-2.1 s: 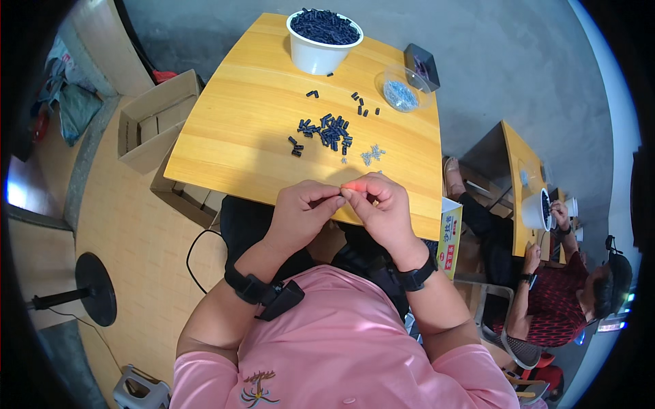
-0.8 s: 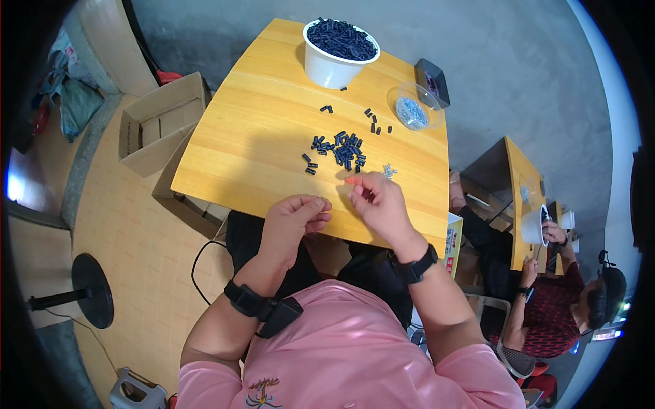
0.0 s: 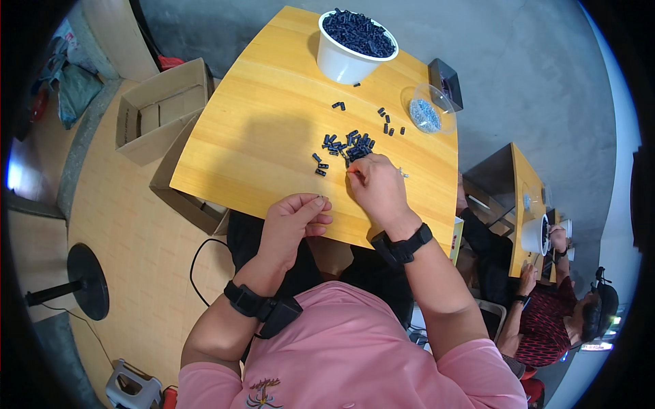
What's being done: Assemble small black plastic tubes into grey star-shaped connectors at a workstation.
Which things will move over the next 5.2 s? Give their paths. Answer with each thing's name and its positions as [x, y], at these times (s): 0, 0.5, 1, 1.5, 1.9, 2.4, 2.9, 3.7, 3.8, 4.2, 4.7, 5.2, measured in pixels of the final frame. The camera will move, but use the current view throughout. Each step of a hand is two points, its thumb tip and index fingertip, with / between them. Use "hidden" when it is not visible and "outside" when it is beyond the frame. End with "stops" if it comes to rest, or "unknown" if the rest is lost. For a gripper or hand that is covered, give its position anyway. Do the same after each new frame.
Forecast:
small black plastic tube: [320, 198] [322, 198] [326, 201] [321, 198] [325, 203] [352, 223] [372, 231] [367, 227] [366, 227] [366, 227] [363, 223] [362, 223]
small black plastic tube: [347, 164] [343, 166] [341, 173] [344, 184] [344, 183] [371, 204] [381, 223] [375, 223] [374, 224] [369, 223] stops
grey star-shaped connector: [324, 198] [326, 198] [330, 202] [325, 199] [329, 205] [356, 222] [376, 230] [371, 225] [370, 226] hidden hidden hidden
left hand: [319, 199]/[324, 200] [321, 198]/[326, 200] [324, 203]/[329, 203] [320, 202]/[325, 202] [323, 206]/[326, 204] [353, 227]/[354, 221] [373, 237]/[375, 230] [367, 233]/[368, 227] [367, 233]/[367, 227] [364, 229]/[365, 226] [359, 226]/[362, 224] [359, 224]/[363, 225]
right hand: [356, 174]/[358, 172] [350, 170]/[353, 169] [348, 175]/[349, 175] [353, 188]/[354, 186] [350, 184]/[348, 181] [371, 209]/[370, 201] [384, 227]/[382, 216] [375, 229]/[376, 219] [375, 229]/[376, 220] [372, 229]/[372, 218] [367, 235]/[367, 217] [362, 237]/[369, 214]

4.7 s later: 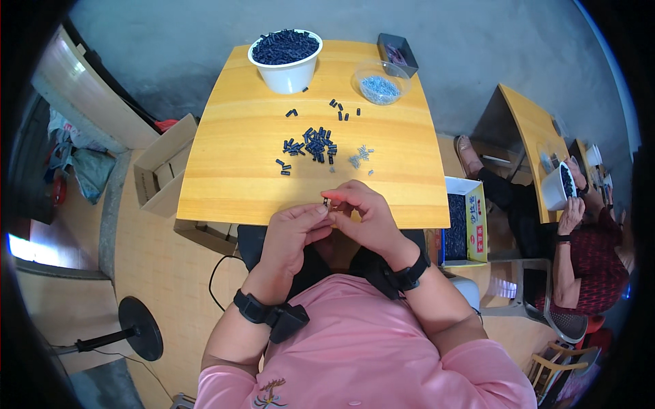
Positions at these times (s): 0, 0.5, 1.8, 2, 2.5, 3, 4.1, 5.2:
left hand: [321, 208]/[330, 207] [320, 206]/[329, 207] [323, 232]/[331, 233] [321, 238]/[329, 237] [317, 243]/[324, 244] [319, 247]/[323, 247] [187, 243]/[189, 238] [275, 187]/[281, 181]
right hand: [333, 214]/[325, 197] [330, 218]/[325, 194] [318, 245]/[335, 233] [318, 251]/[331, 242] [315, 260]/[325, 248] [317, 261]/[329, 249] [311, 238]/[315, 237] [329, 162]/[333, 161]

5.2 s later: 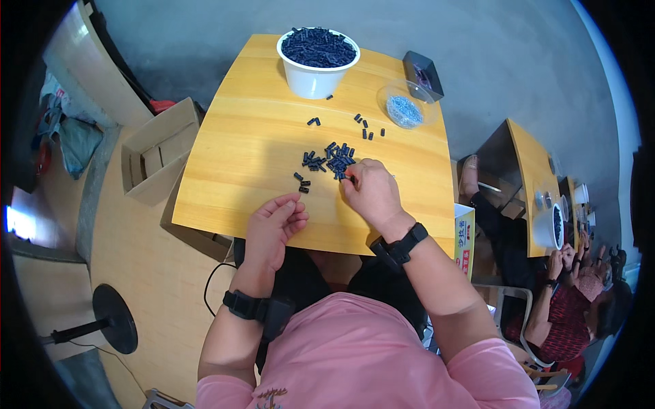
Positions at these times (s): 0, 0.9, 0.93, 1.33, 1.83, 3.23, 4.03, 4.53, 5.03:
small black plastic tube: [346, 177] [336, 216] [337, 217] [335, 218] [348, 218] [327, 209] stops
left hand: [290, 202]/[296, 196] [329, 216]/[333, 216] [329, 217]/[333, 217] [330, 218]/[334, 215] [346, 226]/[348, 213] [323, 212]/[327, 209] stops
right hand: [349, 182]/[353, 181] [338, 224]/[343, 218] [338, 225]/[342, 219] [343, 226]/[345, 219] [356, 227]/[357, 217] [380, 198]/[382, 197] [364, 203]/[366, 203] [386, 198]/[385, 194] [372, 200]/[372, 197]

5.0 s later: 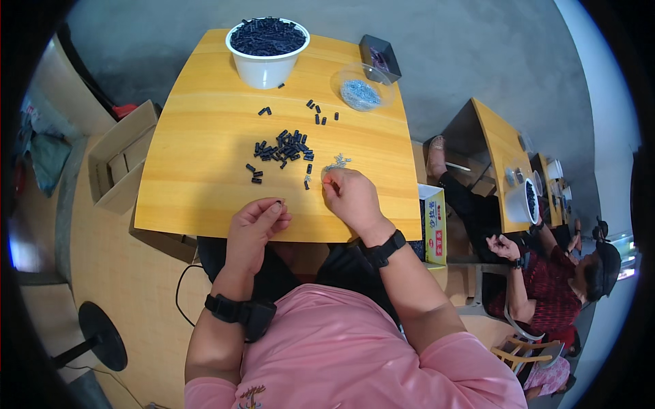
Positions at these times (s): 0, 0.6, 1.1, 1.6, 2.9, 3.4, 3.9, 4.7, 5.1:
small black plastic tube: [279, 201] [278, 202] hidden hidden [282, 203] [305, 214] [314, 220] [310, 222] [298, 210]
grey star-shaped connector: [323, 183] [323, 183] [323, 183] [323, 183] [319, 182] [315, 210] [316, 221] [313, 222] [302, 214]
right hand: [329, 186]/[329, 182] [341, 177]/[340, 175] [363, 176]/[365, 174] [350, 182]/[350, 180] [325, 182]/[328, 182] [321, 213]/[322, 210] [324, 221]/[322, 216] [319, 223]/[317, 219] [308, 221]/[297, 207]

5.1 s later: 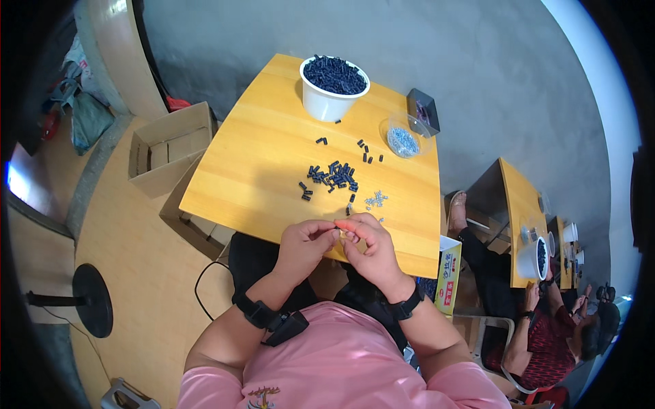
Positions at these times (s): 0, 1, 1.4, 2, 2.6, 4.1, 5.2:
small black plastic tube: [337, 230] [332, 233] [331, 237] [309, 219] [303, 210] [308, 213] [308, 213]
grey star-shaped connector: [341, 233] hidden hidden [312, 220] [306, 211] [312, 214] [312, 214]
left hand: [336, 233]/[337, 228] [329, 234]/[334, 237] [327, 236]/[333, 240] [305, 220]/[312, 222] [297, 212]/[305, 213] [303, 215]/[311, 217] [304, 215]/[311, 217]
right hand: [346, 240]/[339, 225] [336, 242]/[337, 227] [334, 248]/[336, 232] outside outside/[309, 396] [359, 210]/[355, 207] [349, 204]/[342, 200]

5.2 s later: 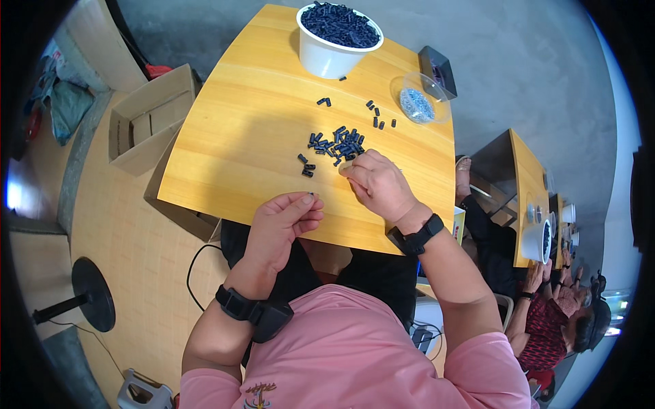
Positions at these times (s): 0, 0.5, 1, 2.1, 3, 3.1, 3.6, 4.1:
small black plastic tube: [311, 193] [311, 194] [337, 210] [368, 227] stops
small black plastic tube: hidden hidden [355, 181] [378, 222] [372, 227] [372, 227] hidden hidden
grey star-shaped connector: [315, 194] [315, 195] [340, 210] [371, 227] [367, 226] [368, 225] [368, 230] hidden
left hand: [306, 197]/[314, 197] [307, 196]/[315, 197] [333, 215]/[333, 210] [367, 233]/[367, 224] stops
right hand: [358, 179]/[349, 174] [355, 180]/[344, 172] [355, 189]/[358, 183] [382, 214]/[380, 210] [374, 221]/[375, 218] [374, 222]/[375, 217] [372, 225]/[369, 218] [366, 222]/[365, 216]

